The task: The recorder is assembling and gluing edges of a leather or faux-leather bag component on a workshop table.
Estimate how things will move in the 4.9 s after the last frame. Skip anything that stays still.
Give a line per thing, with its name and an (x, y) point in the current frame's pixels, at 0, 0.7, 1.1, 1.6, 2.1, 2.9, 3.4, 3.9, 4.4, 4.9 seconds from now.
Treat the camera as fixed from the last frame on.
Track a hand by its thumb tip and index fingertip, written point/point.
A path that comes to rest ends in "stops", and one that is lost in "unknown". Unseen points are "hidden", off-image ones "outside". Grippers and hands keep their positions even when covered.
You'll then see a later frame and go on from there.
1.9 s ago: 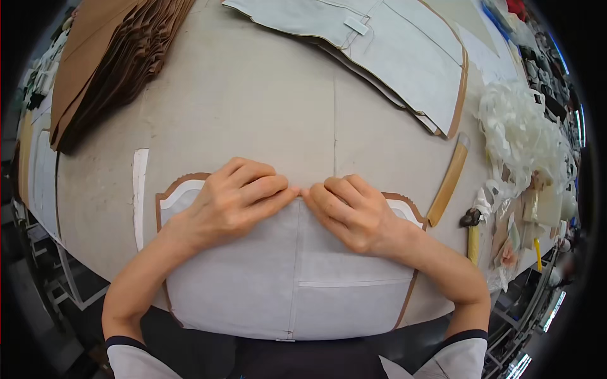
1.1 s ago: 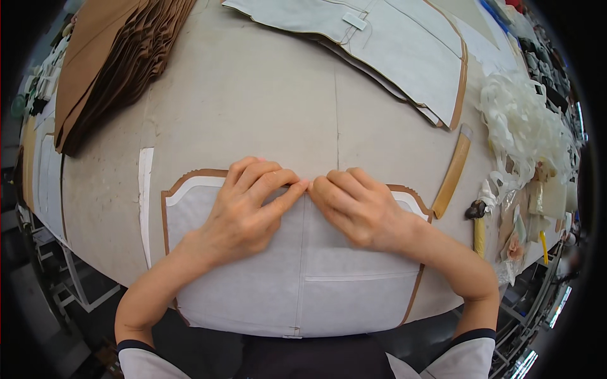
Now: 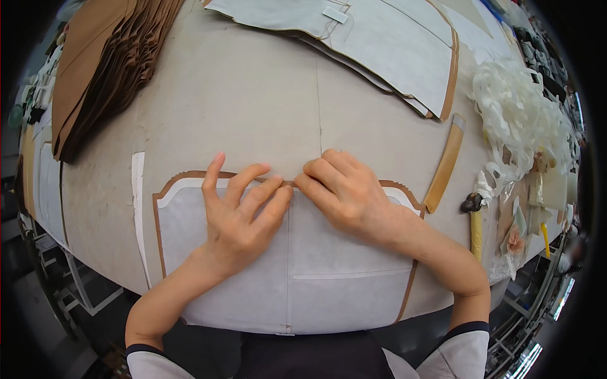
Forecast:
white-lined bag panel with brown edges: (289, 257) (290, 258) (289, 259) (289, 260) (290, 259) (302, 276) (309, 278) (321, 281) stops
left hand: (281, 202)/(284, 188) (278, 203)/(284, 196) (278, 208)/(288, 199) (277, 204)/(286, 198) (267, 208)/(298, 179) (277, 226)/(309, 203) (315, 227)/(340, 203) (379, 228)/(395, 203) (399, 228)/(404, 221) (396, 223)/(405, 223)
right hand: (310, 192)/(305, 183) (313, 191)/(294, 182) (308, 204)/(295, 189) (319, 196)/(300, 184) (322, 201)/(317, 185) (371, 225)/(368, 209) (364, 225)/(357, 208) (424, 228)/(426, 207) (414, 236)/(416, 231) (416, 233)/(415, 231)

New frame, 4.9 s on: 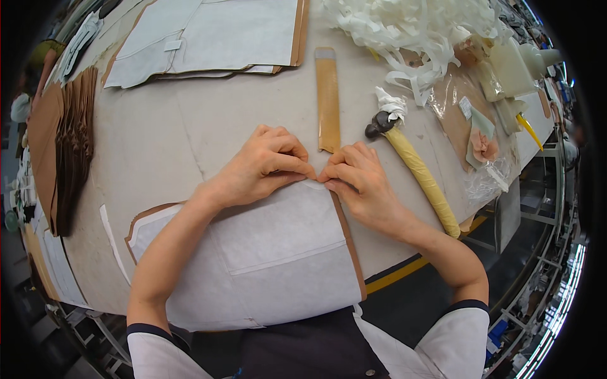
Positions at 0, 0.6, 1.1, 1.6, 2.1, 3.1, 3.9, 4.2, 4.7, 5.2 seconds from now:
white-lined bag panel with brown edges: (243, 257) (243, 254) (235, 257) (234, 261) (236, 259) (229, 252) stops
flat bamboo folding tool: (328, 99) (328, 99) (328, 99) (326, 106) (365, 144) (336, 123) (321, 114) (309, 109) (288, 108) (251, 118)
left hand: (301, 182)/(309, 178) (282, 183)/(300, 172) (278, 205)/(291, 177) (279, 218)/(290, 191) (291, 210)/(295, 182) (299, 221)/(295, 186) (300, 223)/(294, 189) (300, 225)/(292, 191) (300, 220)/(284, 192) (300, 221)/(289, 198)
right hand: (330, 184)/(326, 181) (327, 197)/(319, 182) (331, 200)/(318, 184) (334, 124)/(309, 115) (337, 178)/(305, 152) (333, 167)/(311, 163) (322, 167)/(305, 160) (310, 166)/(307, 162) (302, 166)/(305, 161) (271, 173)/(274, 168)

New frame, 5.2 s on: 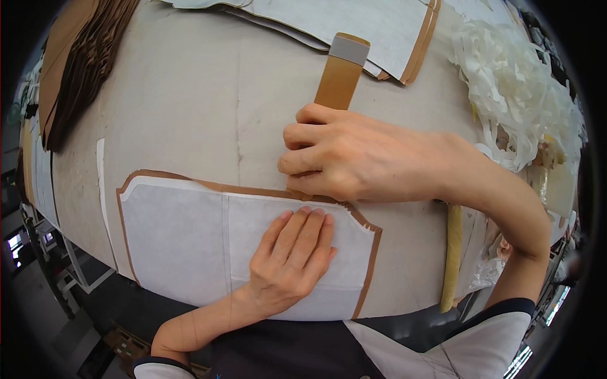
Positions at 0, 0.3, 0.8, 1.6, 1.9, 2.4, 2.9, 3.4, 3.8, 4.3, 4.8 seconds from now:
white-lined bag panel with brown edges: (237, 252) (236, 252) (233, 254) (215, 257) (201, 259) (191, 254) (184, 249) (183, 248) (184, 248) (204, 249) (226, 255)
flat bamboo folding tool: (329, 116) (289, 113) (375, 124) stops
left hand: (326, 246)/(327, 221) (323, 244)/(329, 219) (288, 246)/(300, 236) (137, 199)/(121, 175) (135, 204)/(128, 198) (147, 212)/(133, 197) (140, 211)/(131, 189) (139, 214)/(133, 190) (138, 214)/(131, 193) (133, 209)/(131, 182) (174, 186)/(168, 159)
right hand: (322, 189)/(327, 184) (265, 168)/(255, 173) (398, 199)/(401, 179) (147, 171)/(148, 163) (151, 174)/(150, 177) (152, 180)/(144, 182) (158, 189)/(138, 191) (158, 181)/(137, 186) (155, 195)/(138, 191) (253, 165)/(234, 143) (281, 183)/(269, 164)

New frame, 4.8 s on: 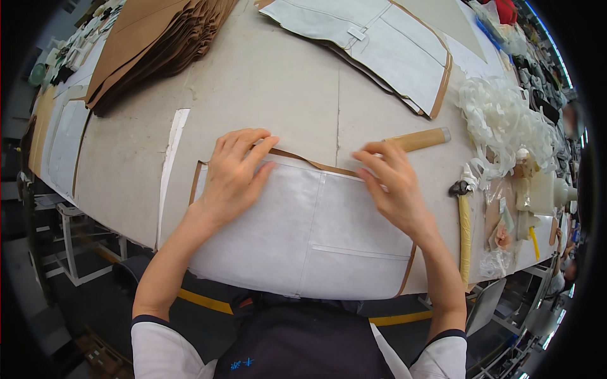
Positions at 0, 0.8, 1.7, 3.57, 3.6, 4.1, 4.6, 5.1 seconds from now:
left hand: (264, 166)/(273, 139) (243, 153)/(248, 146) (232, 159)/(253, 150) (287, 179)/(313, 161) (287, 179)/(313, 162) (292, 175)/(300, 152) (293, 173)/(298, 158) (287, 166)/(290, 154)
right hand: (362, 172)/(359, 157) (263, 155)/(259, 150) (321, 183)/(313, 162) (339, 186)/(334, 170) (340, 186)/(334, 170) (323, 182)/(324, 169) (327, 179)/(322, 170) (326, 173)/(323, 165)

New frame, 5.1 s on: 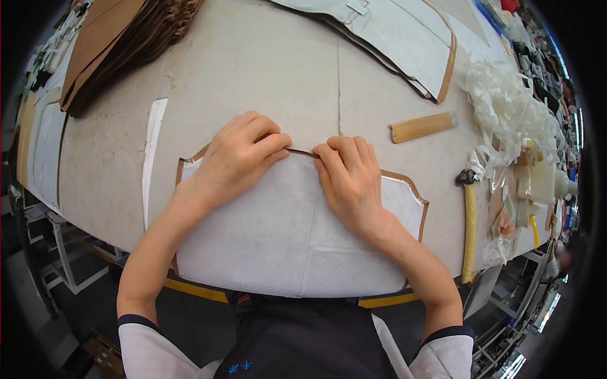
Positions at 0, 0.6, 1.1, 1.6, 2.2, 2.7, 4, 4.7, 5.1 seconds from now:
left hand: (280, 156)/(283, 143) (243, 143)/(243, 132) (236, 151)/(248, 140) (228, 159)/(246, 145) (240, 177)/(255, 151) (258, 177)/(280, 149) (280, 189)/(306, 163) (272, 194)/(309, 164) (278, 192)/(313, 167)
right hand: (324, 162)/(321, 155) (273, 147)/(270, 144) (274, 153)/(261, 145) (286, 162)/(272, 150) (303, 165)/(296, 158) (315, 170)/(307, 160) (328, 179)/(333, 169) (332, 184)/(330, 172) (331, 185)/(329, 171)

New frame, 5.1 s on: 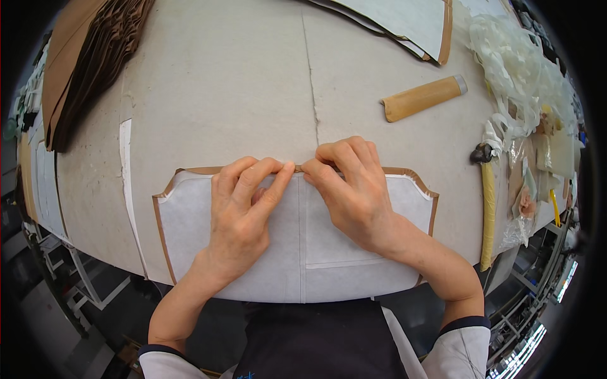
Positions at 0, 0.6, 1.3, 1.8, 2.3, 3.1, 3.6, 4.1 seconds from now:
white-lined bag panel with brown edges: (301, 236) (300, 237) (301, 239) (300, 240) (302, 239) (298, 239) (277, 244) (274, 242)
left hand: (260, 197)/(291, 165) (269, 204)/(295, 179) (267, 184)/(279, 159) (264, 192)/(293, 164) (270, 200)/(297, 169) (253, 225)/(268, 207) (185, 205)/(178, 185) (199, 174)/(197, 161)
right hand: (318, 182)/(311, 168) (316, 187)/(310, 172) (328, 193)/(316, 165) (322, 189)/(317, 170) (324, 191)/(314, 165) (337, 191)/(328, 172) (240, 174)/(227, 161) (239, 180)/(211, 164)

